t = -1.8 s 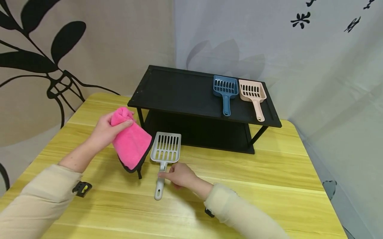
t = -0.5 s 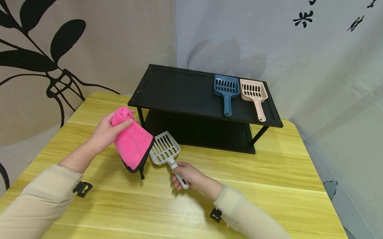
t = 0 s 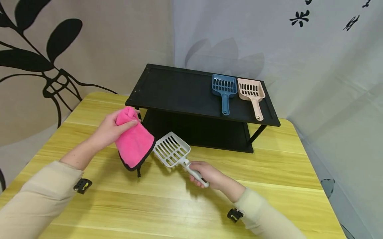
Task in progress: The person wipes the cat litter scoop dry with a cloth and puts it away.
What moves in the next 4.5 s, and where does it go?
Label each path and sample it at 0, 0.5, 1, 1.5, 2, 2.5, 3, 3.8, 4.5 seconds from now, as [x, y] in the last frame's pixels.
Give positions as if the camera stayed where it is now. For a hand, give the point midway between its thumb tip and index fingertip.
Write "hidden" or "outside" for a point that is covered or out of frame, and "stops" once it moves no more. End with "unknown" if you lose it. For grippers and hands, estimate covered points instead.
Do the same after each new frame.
white litter scoop: [179, 158] [184, 157] [192, 149] [193, 150] [197, 151] [193, 155] [190, 157] [199, 155] [198, 148]
pink cloth with black trim: [134, 140] [157, 151] [173, 143] [166, 139] [160, 134] [174, 136] [169, 139] [162, 131] [160, 137]
left hand: [135, 117] [169, 131] [177, 153] [169, 150] [161, 141] [177, 144] [175, 148] [162, 134] [165, 141]
right hand: [183, 167] [187, 164] [195, 158] [199, 158] [203, 160] [198, 162] [194, 164] [205, 164] [201, 156]

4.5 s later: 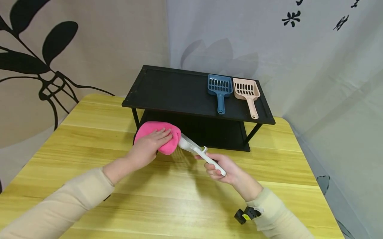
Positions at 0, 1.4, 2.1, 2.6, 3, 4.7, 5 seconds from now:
white litter scoop: [194, 147] [196, 163] [203, 155] [201, 158] [206, 158] [197, 110] [196, 106]
pink cloth with black trim: [157, 137] [161, 148] [161, 141] [172, 154] [168, 155] [130, 142] [129, 139]
left hand: [162, 141] [166, 143] [159, 137] [172, 144] [168, 144] [124, 135] [124, 132]
right hand: [198, 155] [206, 165] [216, 160] [212, 162] [217, 160] [210, 125] [206, 118]

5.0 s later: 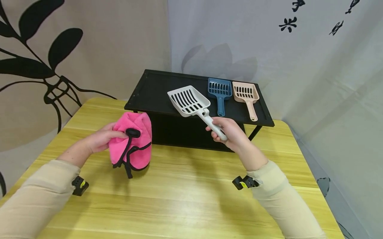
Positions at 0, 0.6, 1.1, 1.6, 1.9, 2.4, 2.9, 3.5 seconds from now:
white litter scoop: [197, 108] [195, 107] [195, 106] [189, 100] [188, 97] [188, 97] [186, 93] [186, 90]
pink cloth with black trim: [132, 141] [129, 140] [125, 139] [125, 139] [125, 139] [124, 140] [121, 141] hidden
right hand: [206, 120] [204, 120] [206, 128] [194, 121] [191, 118] [191, 121] [187, 116] unknown

